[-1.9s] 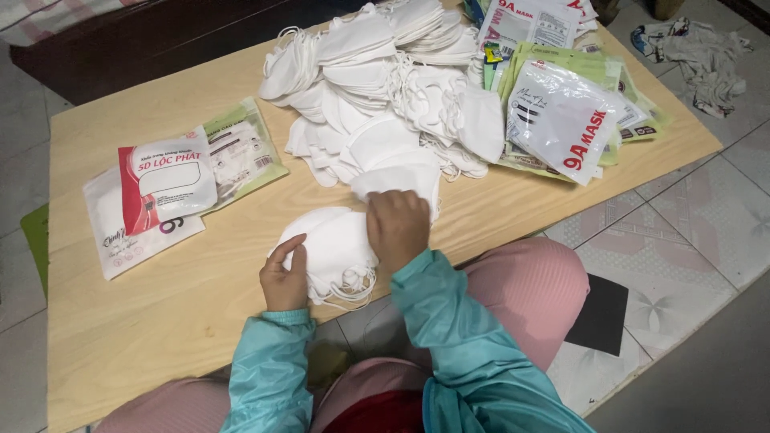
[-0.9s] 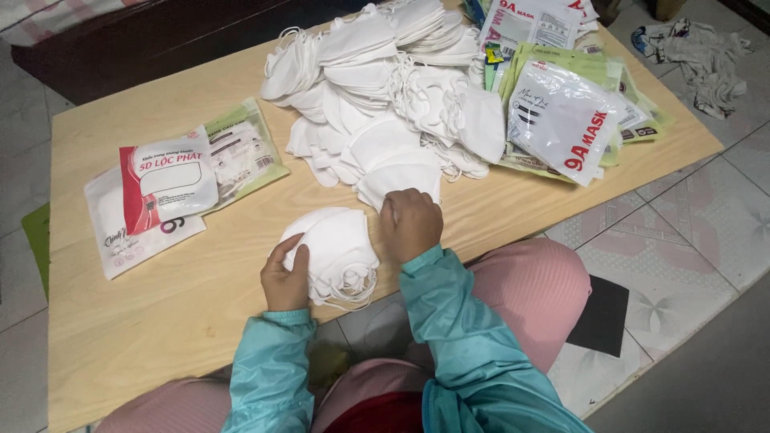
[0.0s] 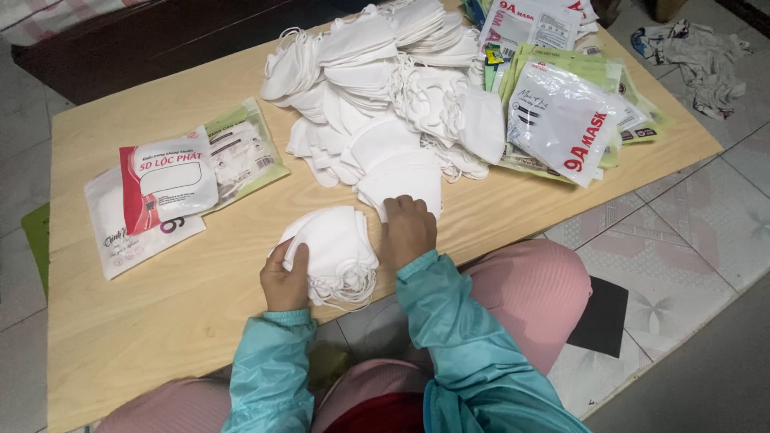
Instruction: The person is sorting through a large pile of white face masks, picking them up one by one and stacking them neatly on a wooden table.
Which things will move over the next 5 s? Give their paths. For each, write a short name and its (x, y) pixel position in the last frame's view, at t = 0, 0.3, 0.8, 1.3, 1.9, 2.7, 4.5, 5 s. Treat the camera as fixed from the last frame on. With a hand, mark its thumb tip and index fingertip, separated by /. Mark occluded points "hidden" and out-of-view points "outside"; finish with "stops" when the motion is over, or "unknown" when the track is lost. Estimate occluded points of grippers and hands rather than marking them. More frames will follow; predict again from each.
white face mask: (402, 186) (402, 189) (342, 233) hidden hidden hidden hidden hidden
white face mask: hidden hidden (401, 185) (401, 185) (342, 238) hidden hidden hidden
white face mask: hidden hidden hidden hidden (403, 182) (385, 198) hidden hidden
left hand: (304, 247)/(298, 239) (302, 247)/(297, 239) (298, 247)/(303, 242) (297, 246)/(297, 240) (283, 244)/(297, 242) (304, 244)/(302, 242) (310, 235)/(307, 227) (310, 240)/(306, 234)
right hand: (387, 225)/(386, 204) (397, 217)/(397, 200) (328, 264)/(321, 255) (366, 221)/(383, 195) (368, 207)/(367, 197) (410, 184)/(415, 181) (363, 236)/(360, 227) unknown

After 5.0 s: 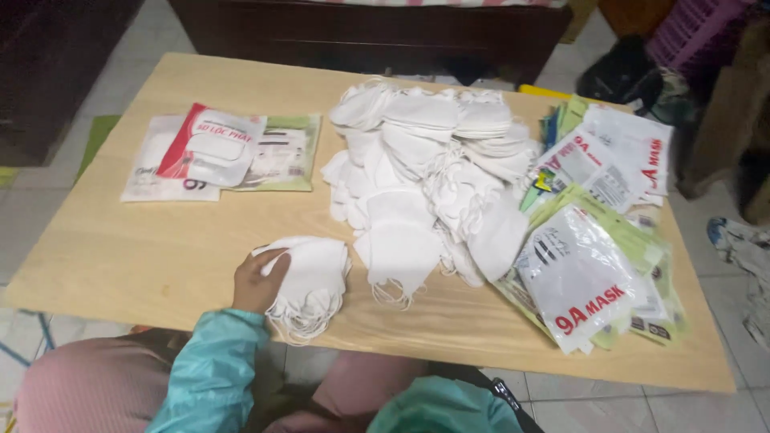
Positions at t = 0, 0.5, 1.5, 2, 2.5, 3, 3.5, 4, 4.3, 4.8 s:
stack of white face masks: (308, 277) (308, 271) (309, 273) (304, 273) (301, 279) (293, 288) (288, 285) (284, 286) (293, 285) (303, 280)
white face mask: (399, 255) (399, 255) (383, 256) hidden hidden hidden hidden hidden hidden hidden
white face mask: hidden hidden hidden (382, 245) (399, 250) hidden hidden hidden hidden hidden
white face mask: hidden hidden hidden hidden hidden hidden (393, 256) (332, 268) hidden hidden
white face mask: hidden hidden hidden hidden hidden hidden hidden hidden (372, 256) (395, 250)
left hand: (289, 259)/(287, 252) (287, 252)/(287, 244) (289, 255)/(287, 240) (287, 255)/(288, 250) (281, 256)/(278, 256) (274, 271)/(275, 259) (265, 264)/(268, 251) (267, 268)/(275, 263) (274, 269)/(277, 265) (283, 265)/(286, 263)

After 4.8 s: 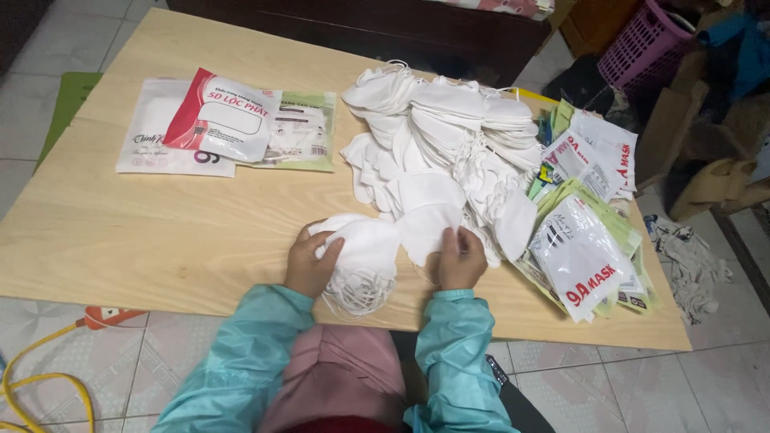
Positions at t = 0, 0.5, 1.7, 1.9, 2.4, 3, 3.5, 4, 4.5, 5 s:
stack of white face masks: (361, 255) (408, 251) hidden hidden hidden hidden hidden hidden hidden hidden
stack of white face masks: hidden hidden (375, 242) (372, 247) (370, 245) (373, 255) (374, 254) (376, 251) (363, 253) (368, 253)
white face mask: (431, 231) (480, 229) hidden hidden hidden hidden hidden hidden hidden hidden
white face mask: hidden hidden (485, 213) (485, 213) (460, 225) hidden hidden hidden hidden hidden
white face mask: hidden hidden hidden hidden hidden (470, 199) (475, 213) (504, 215) (367, 249) hidden
left hand: (342, 240)/(342, 238) (394, 235)/(394, 232) (360, 233)/(336, 205) (352, 241)/(358, 229) (343, 230)/(357, 228) (356, 241)/(342, 213) (348, 232)/(358, 229) (339, 223)/(364, 226) (344, 238)/(340, 229) (351, 242)/(353, 227)
right hand: (448, 232)/(458, 229) (498, 235)/(502, 242) (409, 248)/(410, 247) (459, 237)/(477, 228) (478, 237)/(476, 242) (470, 212)/(484, 201) (500, 226)/(500, 224) (515, 243)/(510, 236) (418, 266)/(423, 259) (463, 257)/(466, 249)

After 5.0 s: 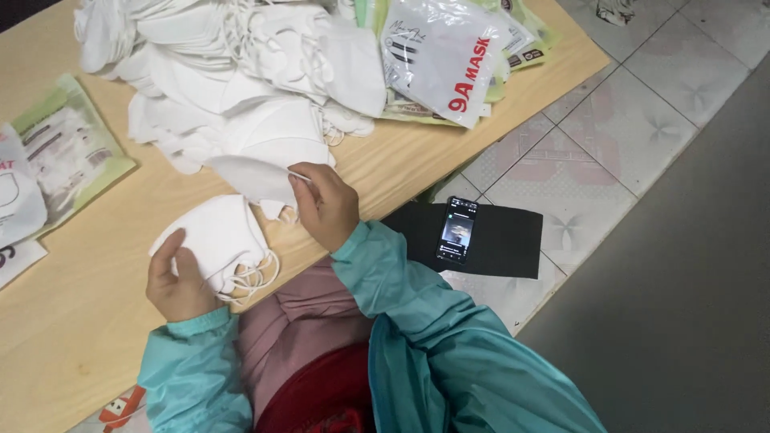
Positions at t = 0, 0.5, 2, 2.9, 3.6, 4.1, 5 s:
stack of white face masks: (217, 241) (223, 257) (228, 251) (216, 242) stops
white face mask: (256, 179) (232, 248) hidden hidden hidden hidden hidden
white face mask: hidden (285, 167) (279, 149) (222, 231) hidden hidden hidden
left hand: (185, 247)/(170, 232) (187, 252)/(186, 239) (193, 247)/(174, 233) (178, 253)/(189, 237) (187, 252)/(176, 238) (188, 252)/(179, 239) (192, 252)/(172, 237)
right hand: (294, 179)/(289, 168) (241, 232)/(241, 212) (277, 188)/(276, 161) (217, 265)/(213, 257) (284, 172)/(286, 170) (282, 172)/(284, 165) (257, 106)/(254, 80)

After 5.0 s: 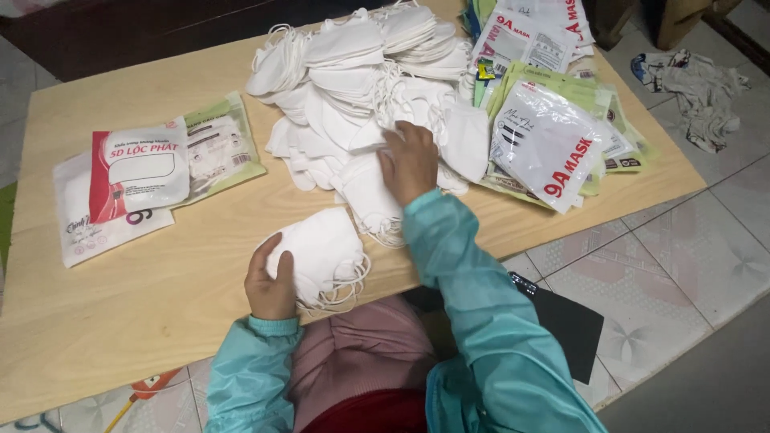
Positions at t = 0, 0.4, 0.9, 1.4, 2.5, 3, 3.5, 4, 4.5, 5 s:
white face mask: (375, 137) (392, 135) (322, 243) hidden hidden hidden hidden hidden hidden hidden
white face mask: hidden hidden hidden hidden (387, 187) (327, 235) hidden hidden hidden hidden
white face mask: hidden hidden hidden hidden hidden (391, 184) (388, 186) (388, 184) (385, 188) (323, 242)
left hand: (290, 254)/(280, 237) (290, 255)/(290, 242) (292, 253)/(290, 245) (295, 251)/(293, 253) (293, 250)/(288, 248) (287, 253)/(277, 236) (294, 255)/(274, 233) (295, 256)/(293, 245) (292, 254)/(294, 246) (289, 250)/(279, 246)
right hand: (380, 152)/(385, 133) (408, 138)/(411, 130) (301, 285)/(298, 270) (376, 219)/(374, 206) (382, 214)/(383, 204) (347, 246)/(344, 240) (366, 223)/(366, 212) (377, 218)/(380, 206) (381, 217)/(379, 209) (344, 286)/(349, 252)

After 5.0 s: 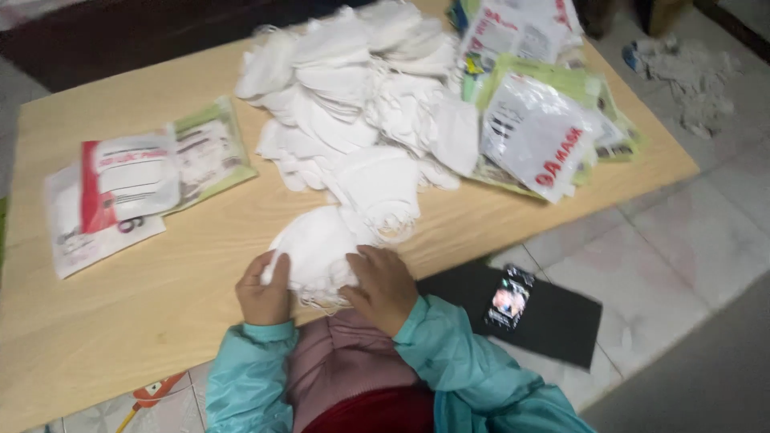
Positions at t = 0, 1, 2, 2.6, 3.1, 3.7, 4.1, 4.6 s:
stack of white face masks: (313, 253) (308, 251) (304, 252) (299, 249) (307, 254) (296, 253) (306, 253) (303, 255)
white face mask: hidden hidden (384, 190) (320, 247) hidden hidden hidden hidden
white face mask: hidden hidden hidden (388, 193) (381, 193) (330, 249) hidden hidden
left hand: (287, 256)/(277, 252) (284, 256)/(275, 243) (289, 256)/(291, 246) (292, 255)/(284, 241) (289, 258)/(289, 248) (295, 257)/(292, 250) (285, 258)/(283, 245) (286, 258)/(289, 247)
right hand: (342, 289)/(345, 254) (380, 221)/(380, 211) (380, 220)/(379, 206) (340, 259)/(334, 248) (380, 219)/(379, 211) (335, 269)/(329, 260) (371, 228)/(373, 218) (380, 218)/(378, 212)

